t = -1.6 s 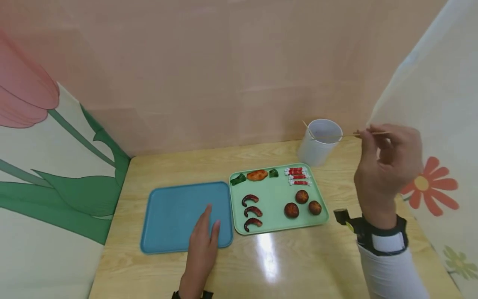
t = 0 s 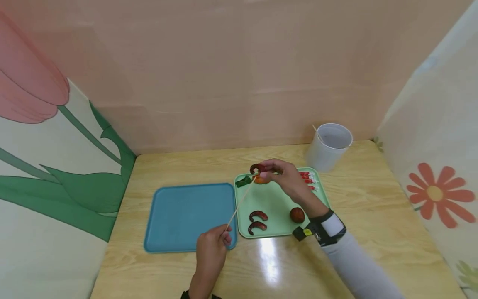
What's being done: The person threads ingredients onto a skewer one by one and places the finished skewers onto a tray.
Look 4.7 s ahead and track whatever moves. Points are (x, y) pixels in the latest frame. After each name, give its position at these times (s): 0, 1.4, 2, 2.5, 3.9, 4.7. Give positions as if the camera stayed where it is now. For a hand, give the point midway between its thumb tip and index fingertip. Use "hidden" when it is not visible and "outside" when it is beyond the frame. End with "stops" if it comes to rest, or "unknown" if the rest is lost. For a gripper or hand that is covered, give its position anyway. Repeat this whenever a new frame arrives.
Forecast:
wooden skewer: (240, 205) (243, 205) (247, 198) (243, 187) (254, 201) (253, 200)
curved dark red toy octopus tentacle: (257, 168) (259, 171) (244, 186) (235, 199) (241, 214) (242, 211)
curved dark red toy octopus tentacle: (258, 214) (258, 214) (258, 214) (258, 214) (270, 169) (263, 176)
left hand: (242, 231) (246, 230) (253, 225) (252, 216) (254, 230) (255, 226)
right hand: (272, 171) (273, 170) (263, 186) (255, 193) (285, 169) (278, 176)

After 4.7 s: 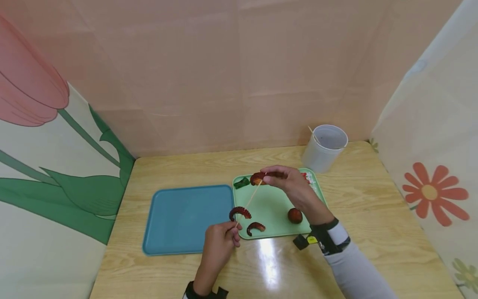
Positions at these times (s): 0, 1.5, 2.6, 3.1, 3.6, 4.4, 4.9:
wooden skewer: (250, 200) (235, 194) (243, 202) (245, 202) (246, 201) (166, 216) hidden
curved dark red toy octopus tentacle: (240, 211) (227, 205) (232, 211) (235, 210) (235, 210) (162, 221) hidden
curved dark red toy octopus tentacle: (260, 176) (234, 191) (241, 198) (244, 197) (244, 197) (166, 209) hidden
curved dark red toy octopus tentacle: (255, 226) (253, 227) (262, 170) (259, 176) (250, 183) (169, 197) hidden
left hand: (252, 226) (241, 222) (244, 228) (247, 226) (247, 227) (177, 234) unknown
right hand: (275, 176) (264, 231) (276, 168) (271, 174) (264, 184) (316, 152) unknown

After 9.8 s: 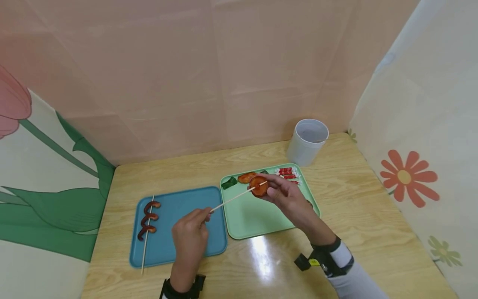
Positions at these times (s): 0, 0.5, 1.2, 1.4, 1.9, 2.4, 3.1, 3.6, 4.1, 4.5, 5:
round brown toy mushroom: (258, 186) (262, 184) (228, 206) (223, 207) (223, 209) (223, 208) (223, 209) (223, 209) (224, 209) (224, 209) (229, 205)
round brown toy mushroom: hidden hidden hidden (292, 196) (270, 183) (268, 178) (267, 178) (267, 178) (267, 179) (265, 179) (250, 189)
right hand: (276, 182) (272, 183) (285, 195) (303, 194) (283, 182) (281, 177) (281, 176) (282, 176) (282, 176) (280, 177) (265, 189)

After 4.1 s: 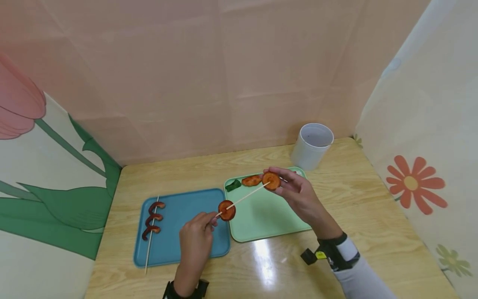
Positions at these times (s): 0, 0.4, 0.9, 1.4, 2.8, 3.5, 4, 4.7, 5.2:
round brown toy mushroom: (271, 181) (269, 181) (254, 191) (241, 197) (235, 197) (239, 197) (246, 201) stops
round brown toy mushroom: hidden hidden (312, 210) (312, 210) (305, 213) (294, 200) (278, 178) (269, 183) (259, 189)
right hand: (286, 179) (284, 179) (269, 191) (277, 199) (315, 215) (301, 201) (292, 176) (283, 182) (273, 191)

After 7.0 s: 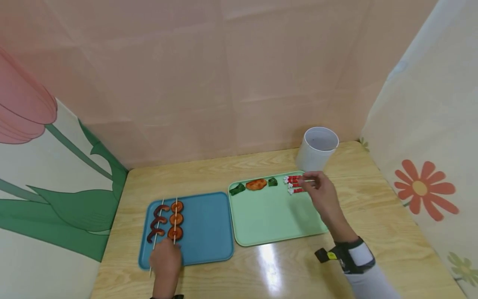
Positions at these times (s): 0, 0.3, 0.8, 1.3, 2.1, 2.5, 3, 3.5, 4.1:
wooden skewer: hidden hidden (344, 145) (378, 139) (272, 193) (271, 191) (269, 188) (245, 194) (233, 198)
left hand: (187, 247) (188, 243) (193, 234) (219, 218) (259, 212) (259, 214) (255, 211) (247, 210) (240, 211)
right hand: (315, 177) (350, 158) (354, 142) (391, 134) (306, 177) (304, 172) (300, 168) (281, 174) (283, 182)

